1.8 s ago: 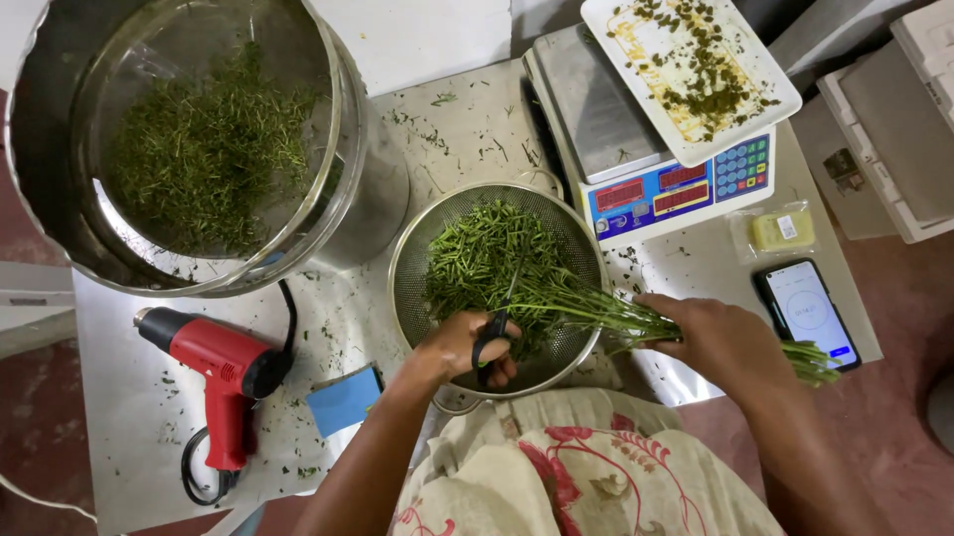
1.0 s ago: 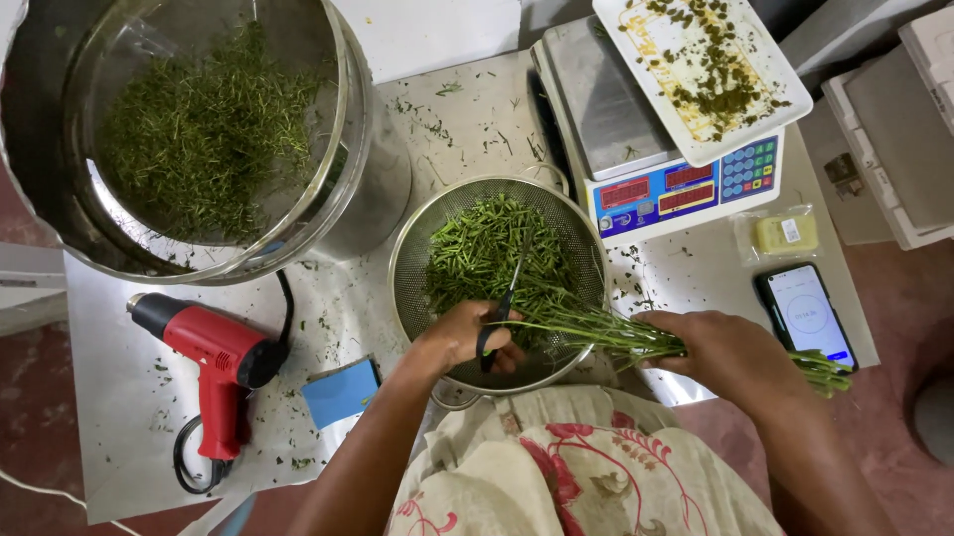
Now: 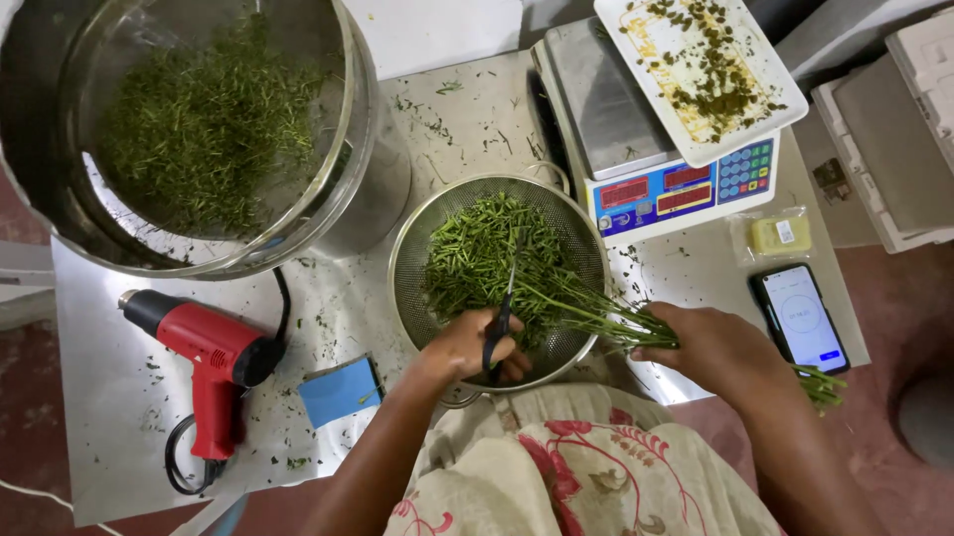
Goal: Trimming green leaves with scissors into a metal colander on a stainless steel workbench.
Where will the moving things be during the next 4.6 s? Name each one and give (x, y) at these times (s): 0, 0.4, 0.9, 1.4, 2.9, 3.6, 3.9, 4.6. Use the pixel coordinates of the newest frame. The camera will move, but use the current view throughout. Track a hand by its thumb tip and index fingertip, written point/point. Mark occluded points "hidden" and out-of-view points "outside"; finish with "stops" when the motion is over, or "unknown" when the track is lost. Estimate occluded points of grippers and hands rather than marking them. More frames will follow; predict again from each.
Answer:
bunch of green stems: (656, 332) (647, 318) (648, 314) (635, 308) (623, 306) (623, 304) (628, 311) (634, 323)
left hand: (512, 350)/(524, 330) (509, 338)/(515, 329) (514, 365)/(530, 308) (512, 345)/(521, 333) (509, 357)/(528, 336) (515, 347)/(526, 338) (517, 351)/(527, 343) (513, 342)/(525, 311)
right hand: (635, 358)/(649, 315) (639, 348)/(640, 319) (643, 344)/(649, 343) (621, 334)/(623, 315) (604, 319)/(621, 335) (608, 319)/(614, 311) (609, 327)/(616, 316) (615, 343)/(615, 320)

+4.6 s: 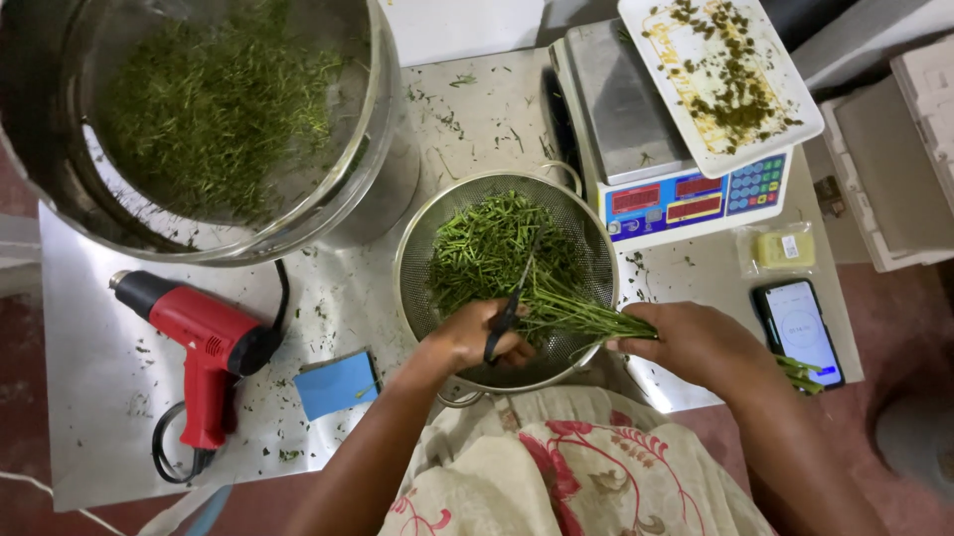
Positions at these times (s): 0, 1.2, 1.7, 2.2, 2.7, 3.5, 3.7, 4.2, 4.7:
black-handled scissors: (510, 308) (503, 312) (518, 331) (519, 320) (515, 314) (523, 311) (518, 311) stops
bunch of green stems: (641, 328) (650, 317) (653, 307) (610, 317) (589, 320) (598, 312) (595, 310) (599, 311) (603, 306)
left hand: (516, 341)/(528, 310) (511, 344)/(520, 314) (524, 382)/(522, 307) (522, 352)/(536, 321) (518, 354)/(524, 341) (530, 346)/(549, 325) (534, 357)/(550, 336) (524, 344)/(537, 332) (525, 334)/(532, 329)
right hand: (621, 347)/(621, 324) (639, 333)/(638, 293) (626, 302)/(639, 335) (592, 321)/(601, 335) (565, 334)/(586, 318) (594, 306)/(591, 325) (587, 313)/(583, 329) (579, 307)/(585, 300) (579, 308)/(589, 303)

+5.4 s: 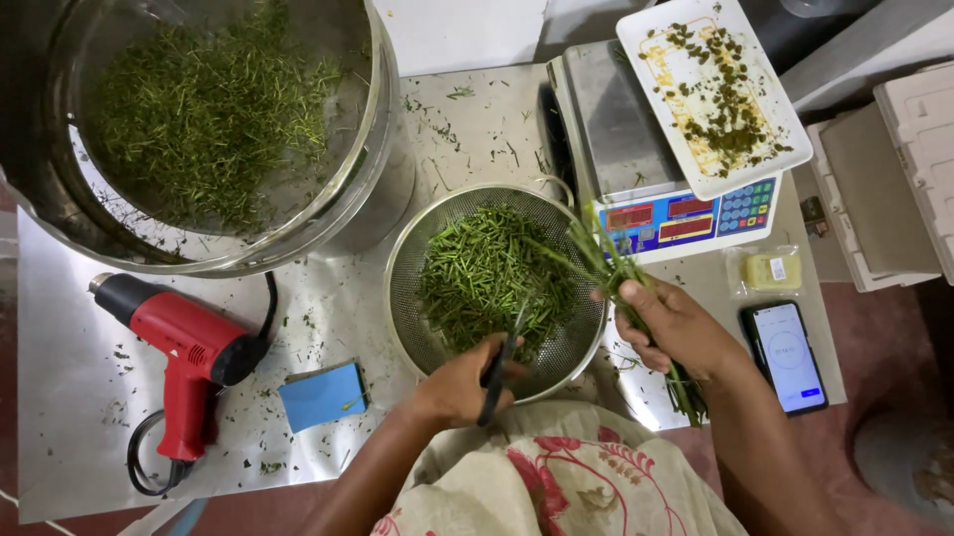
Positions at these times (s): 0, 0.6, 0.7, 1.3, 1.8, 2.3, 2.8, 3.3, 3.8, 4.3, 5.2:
black-handled scissors: (507, 350) (512, 328) (515, 322) (514, 318) (509, 328) (536, 371) (518, 329) (483, 340) (496, 319) (505, 325) (511, 363)
bunch of green stems: (638, 301) (596, 310) (590, 304) (581, 312) (608, 297) (618, 267) (613, 318) (637, 337) (635, 318) (645, 310) (635, 301)
left hand: (509, 398)/(521, 339) (523, 361)/(535, 351) (532, 368)/(544, 347) (537, 349)/(533, 334) (531, 350)/(528, 353) (565, 425)/(560, 366) (559, 364)/(564, 335) (493, 391)/(499, 335) (503, 361)/(517, 349) (513, 376)/(504, 347) (530, 406)/(508, 340)
right hand: (623, 276)/(602, 304) (570, 309)/(576, 313) (570, 307)/(578, 305) (559, 321)/(572, 317) (575, 305)/(583, 290) (591, 272)/(608, 237) (576, 315)/(589, 289) (598, 348)/(598, 318) (592, 341)/(594, 319) (598, 331)/(605, 315) (605, 283)/(578, 302)

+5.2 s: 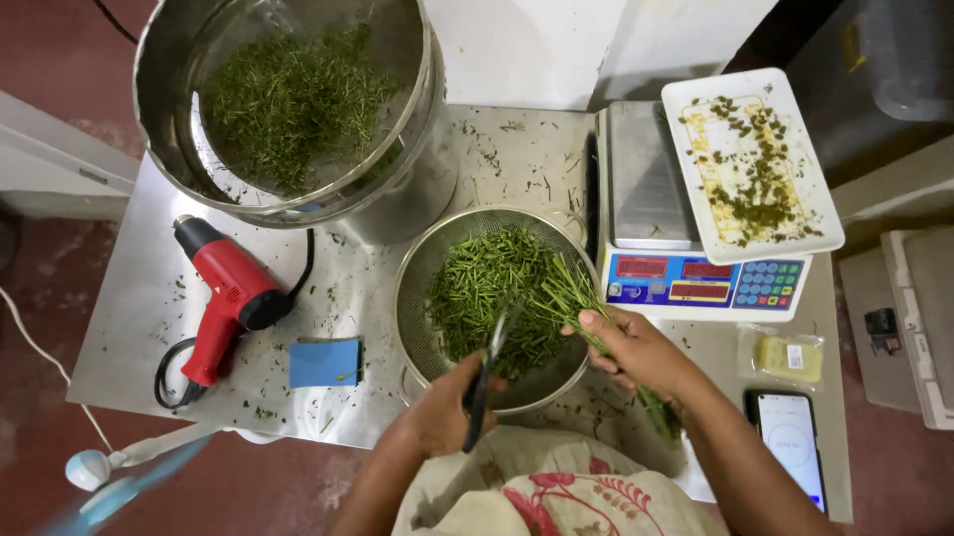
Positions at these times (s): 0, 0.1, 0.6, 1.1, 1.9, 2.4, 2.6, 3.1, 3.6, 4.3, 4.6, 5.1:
black-handled scissors: (486, 372) (496, 369) (500, 348) (500, 337) (485, 329) (481, 358) (495, 351) (492, 335) (493, 350) (502, 325) stops
bunch of green stems: (611, 339) (611, 339) (579, 339) (573, 332) (556, 313) (581, 313) (576, 307) (571, 317) (569, 351) (564, 326) (557, 305) (557, 308)
left hand: (491, 415)/(491, 352) (498, 420)/(504, 356) (514, 393)/(510, 384) (509, 356)/(517, 354) (503, 346)/(505, 352) (487, 395)/(504, 362) (496, 398)/(516, 358) (503, 376)/(516, 369) (491, 393)/(512, 333) (501, 364)/(518, 346) (514, 360)/(526, 352) (517, 354)/(521, 359)
right hand: (583, 314)/(560, 329) (586, 308)/(561, 329) (541, 318)/(545, 342) (528, 312)/(531, 340) (530, 306)/(543, 323) (557, 281)/(568, 283) (547, 287)/(578, 284) (546, 300)/(573, 303) (535, 317)/(530, 345) (520, 308)/(539, 337) (521, 296)/(543, 316) (520, 298)/(545, 317)

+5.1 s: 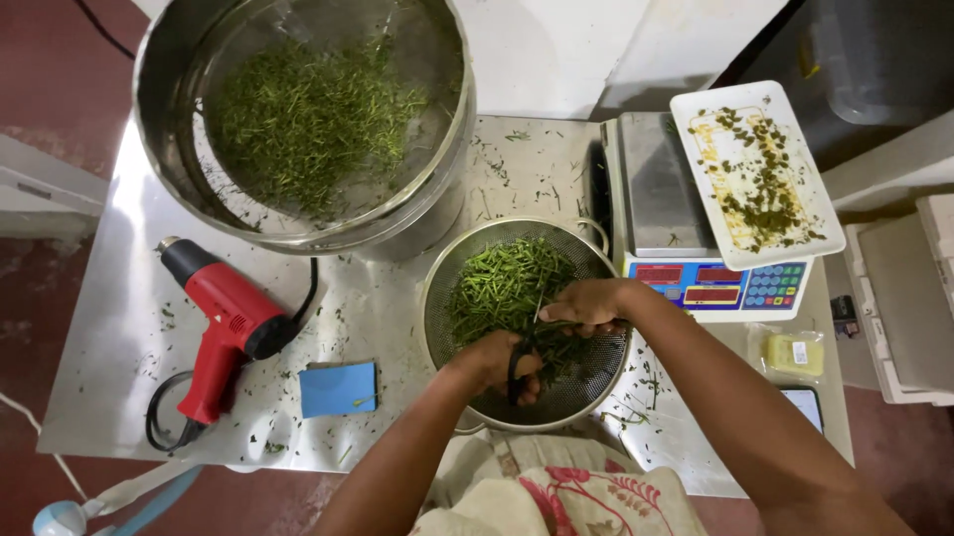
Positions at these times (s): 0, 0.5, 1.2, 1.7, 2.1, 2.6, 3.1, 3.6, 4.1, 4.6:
black-handled scissors: (528, 339) (523, 349) (509, 346) (533, 366) (525, 358) (527, 356) (524, 344) (524, 331) stops
bunch of green stems: (581, 317) (597, 321) (611, 366) (602, 381) (594, 364) (591, 356) (582, 343) (568, 326) (589, 312) (597, 312)
left hand: (540, 365)/(543, 370) (537, 367)/(539, 373) (518, 394)/(518, 363) (525, 424)/(528, 360) (510, 405)/(504, 382) (525, 401)/(524, 362) (529, 380)/(523, 349) (539, 371)/(531, 357) (539, 356)/(542, 347) (538, 358)/(541, 356)
right hand: (543, 309)/(569, 326) (540, 329)/(568, 339) (565, 346)/(571, 349) (561, 392)/(562, 389) (548, 371)/(559, 346) (547, 370)/(569, 383) (533, 361)/(553, 366) (538, 351)/(552, 351) (549, 348)/(563, 329) (552, 334)/(559, 317)

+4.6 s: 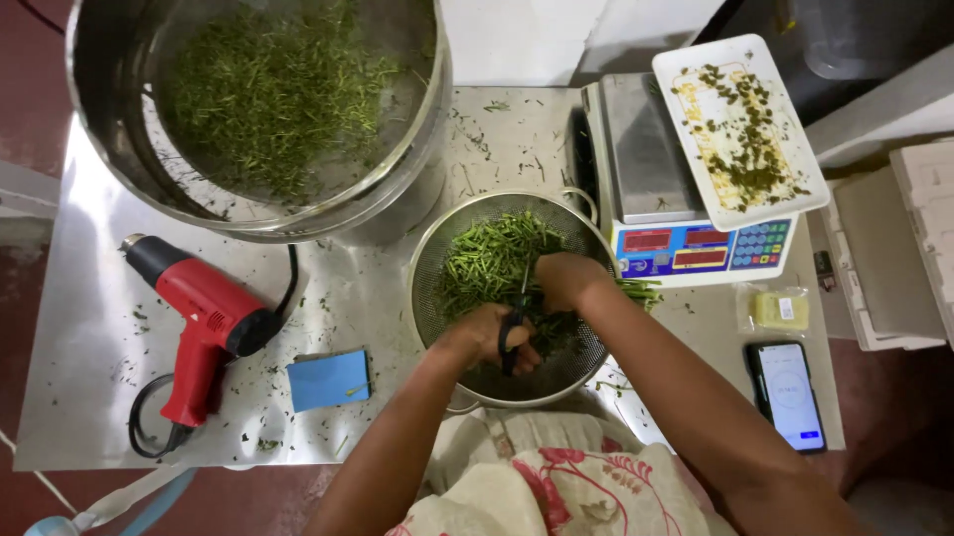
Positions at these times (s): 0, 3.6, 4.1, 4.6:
bunch of green stems: (589, 286) hidden hidden (576, 316)

